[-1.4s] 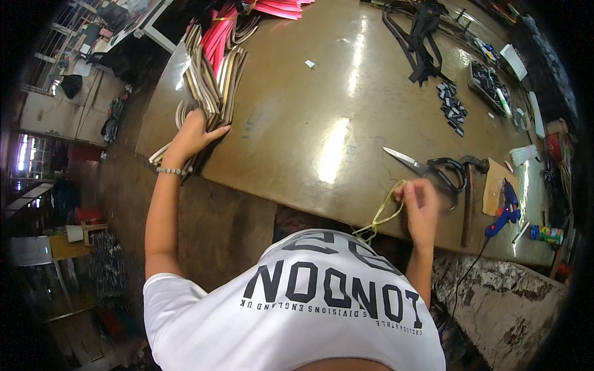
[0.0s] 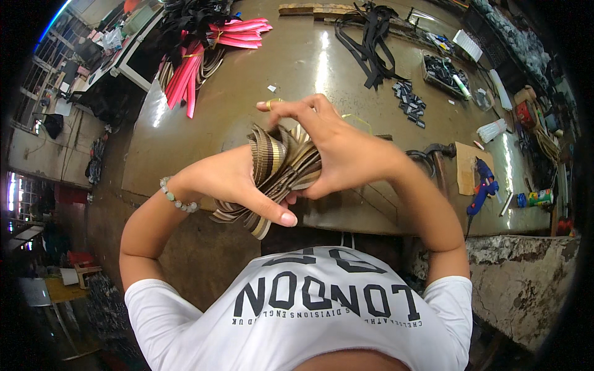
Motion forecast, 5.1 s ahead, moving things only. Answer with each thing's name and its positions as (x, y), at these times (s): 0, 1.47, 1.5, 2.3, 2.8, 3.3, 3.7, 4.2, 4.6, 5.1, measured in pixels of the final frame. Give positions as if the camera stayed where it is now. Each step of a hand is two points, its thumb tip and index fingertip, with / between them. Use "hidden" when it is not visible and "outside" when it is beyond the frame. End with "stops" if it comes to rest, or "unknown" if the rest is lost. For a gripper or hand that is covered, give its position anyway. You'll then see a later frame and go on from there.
bundle of brown striped V-shaped straps: (278, 167) (302, 70) (296, 76) (243, 68) (248, 66) stops
yellow-green tie string: (353, 119) (378, 40) (374, 44) (371, 140) (361, 207) (355, 194) (427, 221) (498, 255) hidden hidden
left hand: (288, 225)/(301, 187) (246, 125)/(249, 138) (242, 127)/(242, 140) (259, 80)/(235, 61) (337, 191)/(333, 206) (254, 174)/(255, 188) (367, 199)/(366, 204) (492, 253)/(488, 242) (455, 242)/(453, 237) (462, 249)/(458, 241)
right hand: (300, 196)/(266, 118) (312, 91)/(320, 70) (312, 92)/(320, 72) (422, 116)/(421, 120) (398, 214)/(397, 208) (457, 205)/(453, 205) (494, 247)/(496, 248) (463, 281)/(466, 278) (428, 243)/(439, 241) (446, 244)/(454, 241)

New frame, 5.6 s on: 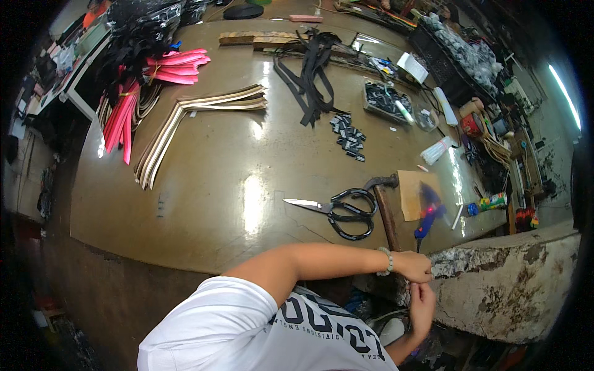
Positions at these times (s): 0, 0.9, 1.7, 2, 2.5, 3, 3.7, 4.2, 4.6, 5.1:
black-handled scissors: (331, 210) (331, 210) (331, 210) (331, 210) (331, 210) (331, 210) (331, 207) (466, 187) (456, 182) (456, 182)
round clear plastic tub of labels: (426, 119) (426, 119) (426, 119) (426, 119) (421, 121) (390, 149) stops
left hand: (428, 280)/(416, 279) (420, 263)/(412, 257) (404, 243)/(402, 241) (415, 257)/(425, 247) (228, 249)/outside outside (247, 285)/(276, 286) (257, 237)/(278, 245) (249, 298)/(282, 302) (271, 287)/(281, 284)
right hand: (413, 283)/(409, 286) (427, 267)/(438, 261) (426, 269)/(429, 269) (460, 252)/(469, 231) (423, 127)/(423, 122) (404, 164)/(401, 161) (342, 227)/(356, 213) (464, 185)/(470, 196) (390, 296)/(371, 292) (342, 271)/(345, 266)

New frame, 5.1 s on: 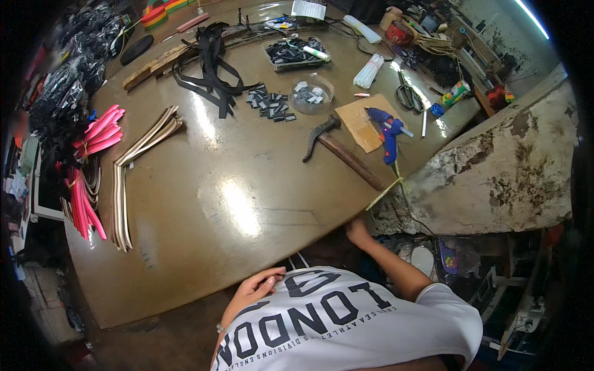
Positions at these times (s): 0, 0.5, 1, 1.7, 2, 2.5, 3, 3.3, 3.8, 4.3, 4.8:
yellow-green tie string: (394, 185) (394, 185) (394, 185) (394, 185) (394, 185) (394, 185) (394, 185) (309, 222) (282, 215) (295, 195) (374, 182)
black webbing strip: hidden hidden hidden (237, 169) (221, 191) (208, 204) (207, 209) (207, 211) (204, 208) (198, 204) (198, 204)
blue hot glue gun: (388, 129) (388, 129) (388, 129) (388, 129) (388, 129) (388, 129) (401, 119) (285, 168) (257, 182) (301, 122) (390, 124)
left hand: (274, 278)/(283, 271) (278, 270)/(277, 261) (225, 220)/(239, 221) (234, 194)/(234, 198) (247, 256)/(240, 258) (256, 274)/(244, 256) (258, 278)/(251, 269) (257, 278)/(251, 269) (258, 277)/(252, 269) (251, 284)/(235, 262) (124, 168)/(115, 168)
right hand: (344, 228)/(344, 222) (341, 202)/(343, 194) (340, 254)/(341, 246) (229, 165)/(219, 179) (194, 141)/(194, 139) (222, 152)/(223, 126) (393, 122)/(400, 122) (287, 184)/(285, 153) (254, 195)/(255, 172) (296, 140)/(297, 117) (399, 152)/(414, 149)

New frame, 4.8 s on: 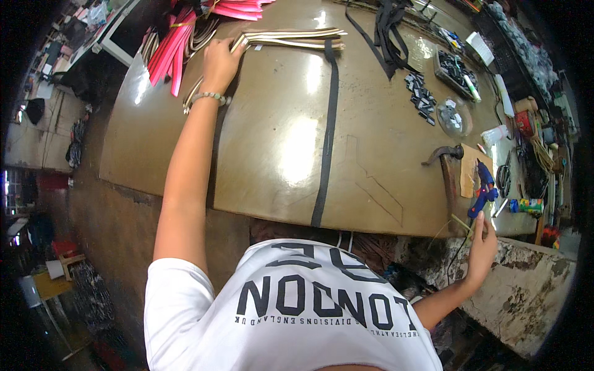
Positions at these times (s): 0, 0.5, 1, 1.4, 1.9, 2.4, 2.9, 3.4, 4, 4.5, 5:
yellow-green tie string: (461, 224) (461, 224) (461, 224) (461, 224) (461, 224) (415, 216) (392, 199) (387, 225) hidden hidden hidden
blue hot glue gun: (485, 188) (484, 187) (483, 186) (483, 186) (485, 187) (417, 154) (384, 138) (378, 166) (491, 198) stops
single brown striped V-shaped strap: hidden hidden (327, 144) (324, 146) (329, 145) (340, 150) stops
left hand: (241, 46)/(230, 41) (355, 25)/(361, 6) (320, 145)/(310, 140) (319, 147)/(310, 138) (315, 158)/(331, 145) (317, 167)/(331, 148) (318, 171)/(329, 152) (319, 170)/(329, 150) (324, 176)/(328, 152) (319, 171)/(326, 151) (320, 170)/(327, 151)
right hand: (479, 215)/(486, 220) (475, 119)/(500, 84) (333, 146)/(340, 133) (333, 148)/(338, 141) (485, 186)/(498, 210) (418, 163)/(431, 143) (381, 149)/(398, 129) (375, 177)/(394, 151) (489, 203)/(488, 216) (421, 115)/(422, 107) (421, 109)/(424, 108)

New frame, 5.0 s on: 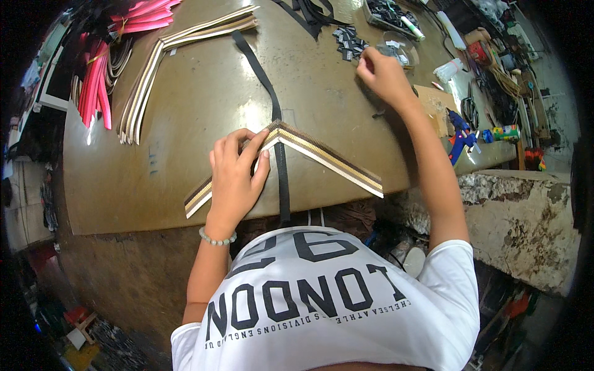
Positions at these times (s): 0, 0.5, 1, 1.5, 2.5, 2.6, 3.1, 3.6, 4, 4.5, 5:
black webbing strip: (277, 112) (277, 112) (277, 112) (277, 112) (273, 124) (273, 124) (271, 117) (266, 122) (265, 119) stops
single brown striped V-shaped strap: (278, 131) (282, 142) (282, 142) (281, 143) (282, 142) (280, 140) (278, 145) (275, 154) stops
small black label: (361, 59) (301, 156) (297, 150) (288, 144) (285, 142) (285, 142) (285, 142) (285, 142) (285, 142) (285, 142) (281, 151)
wooden-handled hammer: (382, 113) (382, 113) (382, 113) (382, 113) (382, 113) (382, 113) (382, 113) (382, 113) (400, 115) (294, 129) (385, 104)
left hand: (264, 154)/(265, 133) (268, 167)/(268, 144) (269, 167)/(269, 144) (273, 177)/(274, 151) (280, 152)/(268, 135) (281, 150)/(268, 135) (279, 151)/(274, 132) (272, 157)/(272, 135) (268, 156)/(268, 140) (241, 163)/(244, 148) (264, 167)/(258, 153)
right hand: (360, 61)/(363, 59) (305, 160)/(310, 158) (303, 150)/(302, 142) (295, 143)/(298, 138) (287, 129)/(276, 117) (272, 115)/(269, 115) (277, 107)/(295, 102) (303, 168)/(285, 153) (402, 118)/(417, 108) (310, 149)/(326, 147) (390, 117)/(399, 111)

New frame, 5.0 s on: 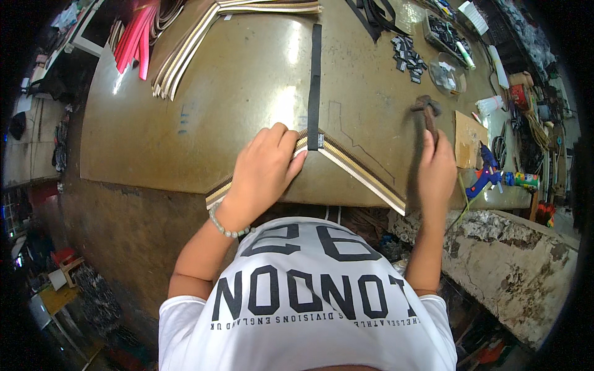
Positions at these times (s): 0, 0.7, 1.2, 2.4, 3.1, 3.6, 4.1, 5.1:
yellow-green tie string: (465, 204) (465, 204) (465, 204) (465, 204) (428, 177) (387, 151) (399, 212) hidden
black webbing strip: (314, 102) (321, 75) (316, 76) (317, 143) stops
blue hot glue gun: (488, 173) (488, 173) (488, 173) (488, 173) (452, 119) (368, 90) (375, 147) hidden
single brown striped V-shaped strap: (313, 140) (317, 88) (312, 109) stops
wooden-handled hammer: (430, 122) (441, 135) stops
left hand: (298, 153)/(296, 138) (318, 128)/(316, 113) (306, 102)/(301, 95) (304, 114)/(313, 101) (298, 124)/(305, 114) (300, 123)/(307, 113) (299, 122)/(306, 113) (295, 123)/(302, 113)
right hand: (429, 135)/(437, 132) (312, 96)/(316, 104) (306, 96)/(297, 86) (328, 181)/(323, 173) (456, 134)/(455, 125) (363, 101)/(380, 88) (384, 150)/(392, 133) (436, 68)/(444, 72)

